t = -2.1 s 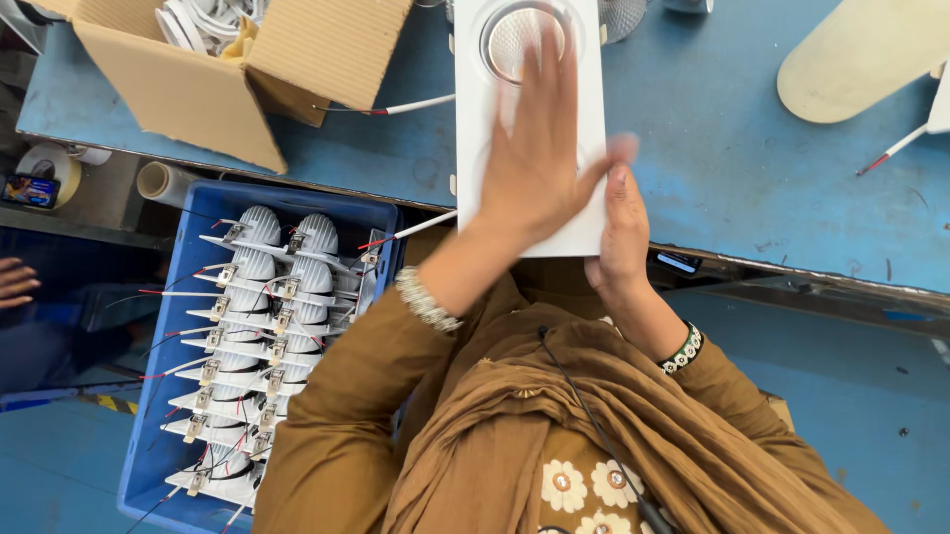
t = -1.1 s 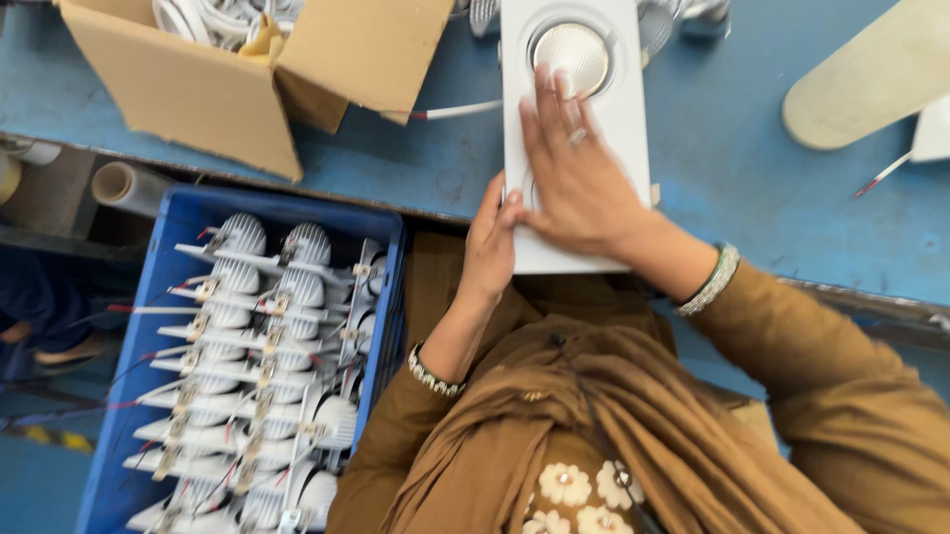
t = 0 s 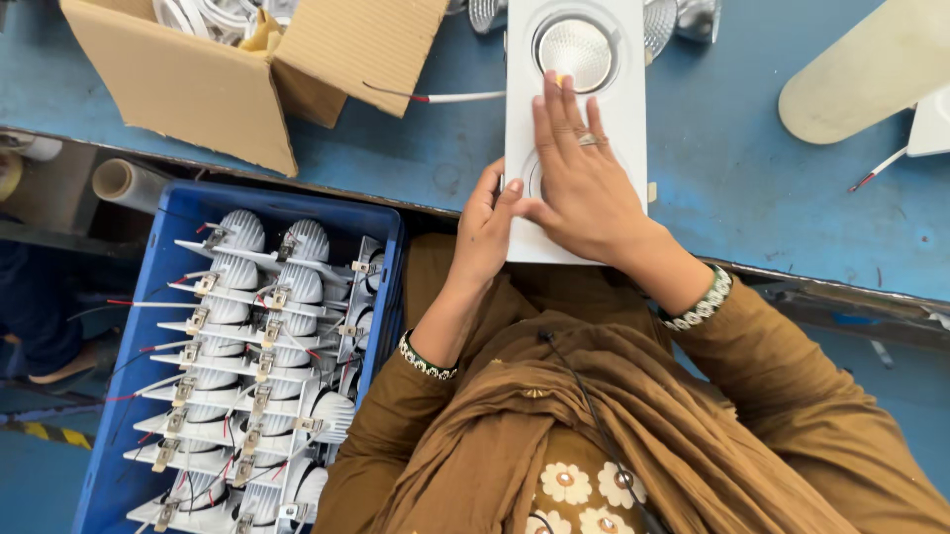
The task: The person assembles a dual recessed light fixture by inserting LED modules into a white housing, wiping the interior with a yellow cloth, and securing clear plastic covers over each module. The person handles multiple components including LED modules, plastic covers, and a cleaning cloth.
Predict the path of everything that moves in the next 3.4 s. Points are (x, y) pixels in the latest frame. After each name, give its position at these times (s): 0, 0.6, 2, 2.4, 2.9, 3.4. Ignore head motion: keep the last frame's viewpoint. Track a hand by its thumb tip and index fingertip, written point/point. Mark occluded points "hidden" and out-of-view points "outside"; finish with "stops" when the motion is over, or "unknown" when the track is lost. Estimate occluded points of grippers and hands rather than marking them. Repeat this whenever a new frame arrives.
left hand: (517, 183)/(525, 160) (586, 209)/(581, 106) (580, 171)/(574, 96) (592, 179)/(584, 128) (589, 171)/(572, 103) (523, 138)/(501, 100)
right hand: (512, 208)/(547, 102) (597, 202)/(639, 123) (510, 200)/(578, 49) (623, 157)/(717, 9) (592, 159)/(678, 34) (570, 171)/outside

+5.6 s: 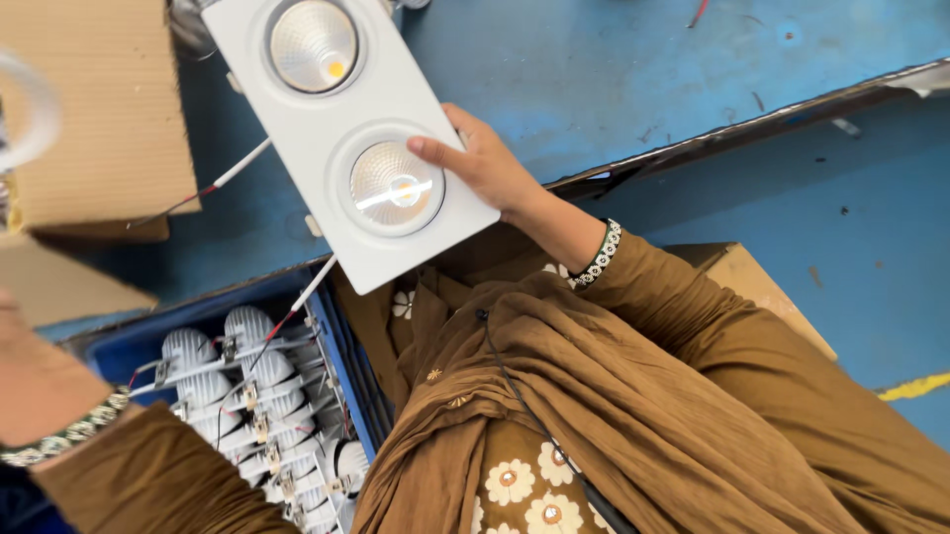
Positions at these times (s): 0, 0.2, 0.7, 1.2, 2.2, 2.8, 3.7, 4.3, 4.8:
white dual light fixture with reflectors: (353, 116) (355, 115) (366, 148) (365, 147) (364, 146) (367, 142) (360, 142) stops
white plastic retaining ring: hidden (186, 159) (294, 121) (280, 124) (305, 89) (298, 79) (318, 58) stops
right hand: (413, 141)/(409, 122) (418, 141)/(412, 125) (426, 159)/(416, 140) stops

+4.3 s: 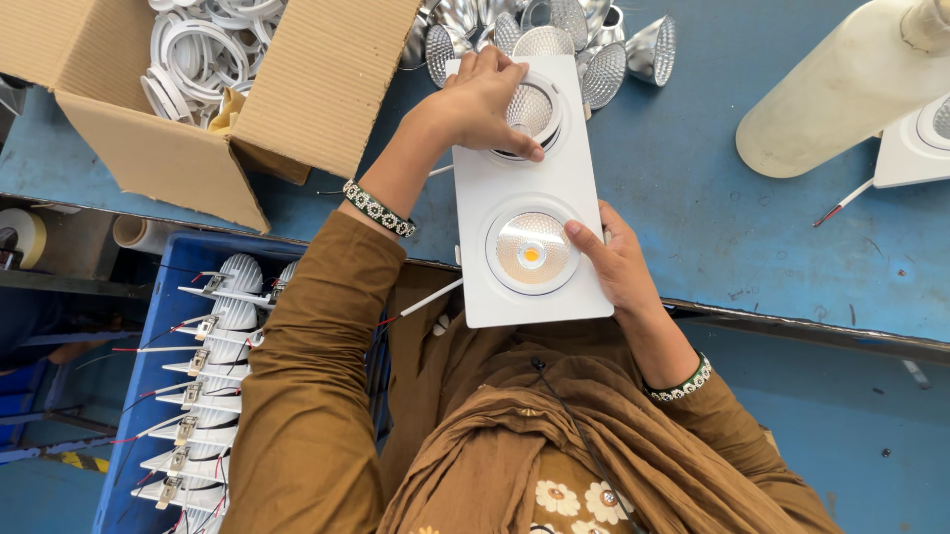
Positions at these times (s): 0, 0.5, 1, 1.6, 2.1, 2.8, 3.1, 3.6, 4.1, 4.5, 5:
white plastic retaining ring: (525, 113) (521, 113) (511, 120) (512, 134) (510, 125) (510, 127) (510, 128) (520, 125) (519, 124) (524, 120) (529, 112)
left hand: (534, 166)/(516, 69) (534, 161)/(516, 64) (463, 102)/(435, 70) (452, 121)/(466, 107) (451, 121)/(464, 106) (453, 120)/(466, 106) (453, 119)/(467, 108) (467, 109)/(470, 101) (488, 97)/(489, 80) (493, 90)/(492, 77) (494, 89)/(493, 77)
right hand: (572, 224)/(567, 205) (569, 220)/(564, 201) (571, 227)/(564, 209) (438, 112)/(445, 4) (420, 89)/outside (431, 122)/outside (490, 106)/(505, 25) (568, 113)/(571, 84) (551, 111)/(542, 83) (557, 108)/(550, 83) (638, 216)/(622, 199)

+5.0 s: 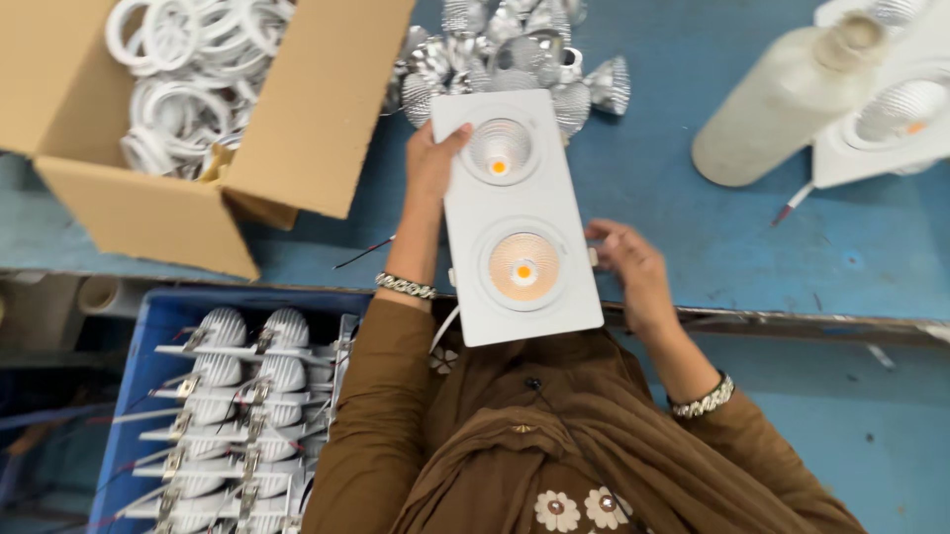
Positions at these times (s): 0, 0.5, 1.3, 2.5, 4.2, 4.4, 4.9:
white dual light fixture with reflectors: (514, 212) (522, 213) (517, 214) (498, 229) outside outside outside
white plastic retaining ring: (500, 150) (513, 148) (511, 148) (491, 155) outside outside outside
white dual light fixture with reflectors: (888, 107) (888, 107) (888, 107) outside outside stops
silver reflector cup: (514, 82) (514, 82) (514, 82) (514, 82) (549, 208) (511, 194) (530, 187)
left hand: (467, 132)/(464, 121) (469, 196)/(444, 153) (499, 224)/(501, 207) (486, 224)/(482, 204) (585, 273)/(586, 212) (550, 231)/(542, 187) (551, 211)/(555, 165)
right hand: (609, 236)/(594, 222) (583, 267)/(586, 233) (830, 196)/(920, 199) (930, 64)/outside outside outside outside

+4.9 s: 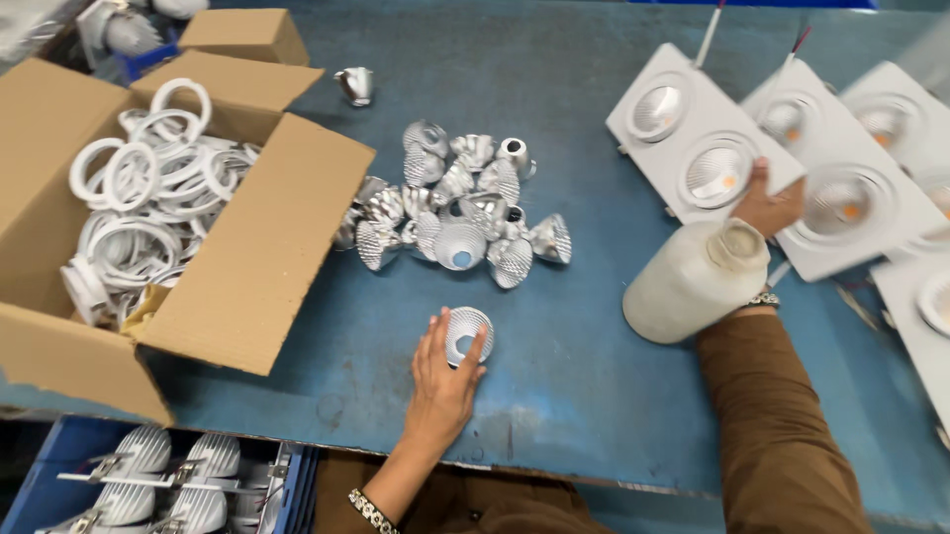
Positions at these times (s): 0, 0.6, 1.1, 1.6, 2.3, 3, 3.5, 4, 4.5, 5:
white dual light fixture with reflectors: (695, 144) (662, 141) stops
white plastic retaining ring: (658, 108) (629, 110) (629, 110) hidden hidden hidden hidden hidden hidden hidden
silver reflector cup: (468, 337) (443, 339) (400, 296) (426, 309) stops
white dual housing with bare LED modules: hidden outside outside outside outside outside outside outside (477, 395) (498, 418)
left hand: (482, 371)/(484, 330) (449, 367)/(458, 334) (418, 320)/(423, 287) (285, 507)/(290, 472) outside outside outside outside (474, 407)/(492, 401) (365, 500)/(357, 449)
right hand: (762, 159)/(772, 157) (739, 235)/(766, 225) (707, 408)/(720, 392) (522, 457)/(518, 454) (559, 445)/(558, 435) (537, 464)/(534, 461) (522, 449)/(521, 448) (533, 464)/(536, 457) outside/(616, 502) (564, 495)/(576, 487)

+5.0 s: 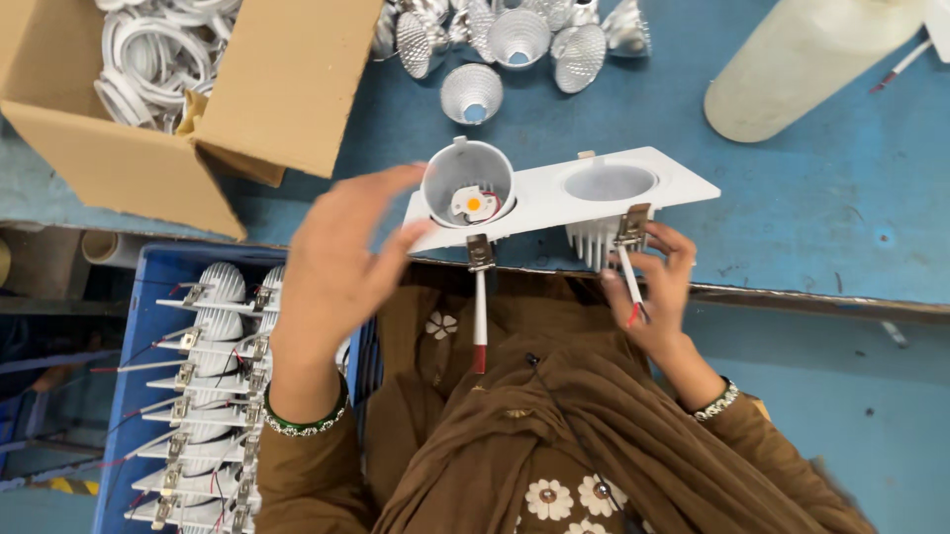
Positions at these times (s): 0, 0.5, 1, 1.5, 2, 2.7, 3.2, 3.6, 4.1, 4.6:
white dual housing with bare LED modules: (549, 196) (566, 188) (557, 186) (612, 202) (637, 187) (615, 186) (590, 194) (566, 189) stops
yellow cloth: (193, 113) (193, 113) (193, 113) (193, 113) hidden hidden (514, 227) (599, 241) (600, 246) (530, 198)
left hand: (423, 229)/(411, 178) (431, 200)/(443, 170) (456, 147)/(426, 87) (499, 144)/(489, 94) (211, 114)/(230, 111) (190, 79)/(193, 75) (515, 195)/(500, 170) (611, 242)/(628, 216) (618, 244)/(623, 228) (610, 231)/(614, 225)
right hand: (613, 272)/(626, 262) (709, 163)/(666, 158) (680, 220)/(684, 178) (681, 255)/(709, 198) (694, 248)/(708, 191) (702, 234)/(727, 190) (687, 242)/(715, 207) (669, 240)/(696, 209) stops

